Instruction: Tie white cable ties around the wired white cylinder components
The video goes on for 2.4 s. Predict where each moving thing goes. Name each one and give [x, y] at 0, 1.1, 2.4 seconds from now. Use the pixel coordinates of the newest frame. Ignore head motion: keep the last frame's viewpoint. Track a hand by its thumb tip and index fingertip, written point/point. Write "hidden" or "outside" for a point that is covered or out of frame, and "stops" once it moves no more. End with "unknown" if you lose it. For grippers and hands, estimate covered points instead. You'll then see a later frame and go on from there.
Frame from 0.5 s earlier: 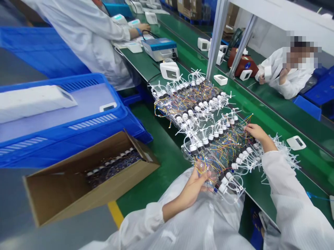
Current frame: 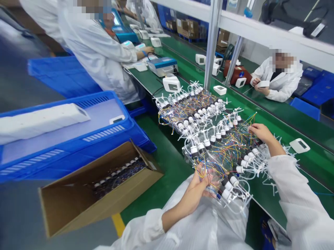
clear tray of cylinder components with white ties: [223, 154] [203, 125] [189, 107]
left hand: [211, 174]/[207, 164] [180, 128]/[179, 124] [163, 112]/[164, 114]
right hand: [249, 128]/[251, 133] [231, 96]/[233, 102] [224, 99]/[224, 94]

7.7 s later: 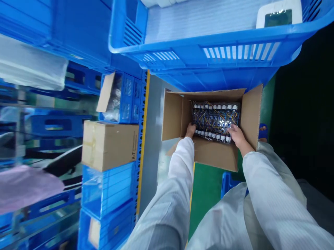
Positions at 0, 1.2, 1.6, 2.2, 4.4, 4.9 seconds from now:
clear tray of wired cylinder components: [215, 122] [212, 123] [208, 123] [200, 132] hidden outside
left hand: [197, 122]/[195, 122] [189, 120]/[189, 121] [181, 121]/[181, 123] [168, 125]/[168, 128] outside unknown

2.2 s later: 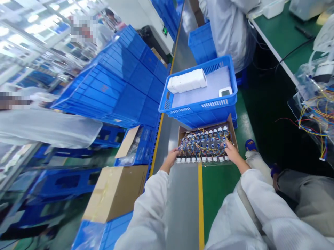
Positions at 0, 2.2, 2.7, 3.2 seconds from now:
clear tray of wired cylinder components: [202, 146] outside outside outside
left hand: [181, 147]/[181, 150] outside unknown

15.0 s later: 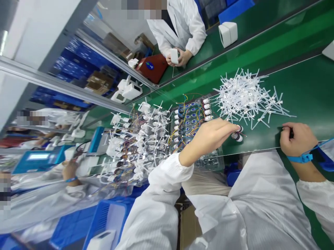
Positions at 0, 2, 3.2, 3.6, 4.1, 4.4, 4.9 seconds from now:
wired white and black cylinder component: [237, 134] [230, 141] stops
wired white and black cylinder component: hidden [196, 142] [175, 124] [260, 124] [242, 132] [239, 132] [239, 132]
left hand: [232, 131]/[239, 131] [186, 140]/[189, 138] [144, 110]/[140, 112] [243, 109]/[248, 114] [233, 130]/[240, 125] [226, 153]/[233, 144] [209, 174]/[213, 171]
right hand: [284, 130]/[281, 125] [284, 129]/[281, 126] [284, 128]/[279, 126] [284, 129]/[279, 126] [284, 129]/[277, 127] [279, 128]/[275, 128] [227, 121]/[233, 133]

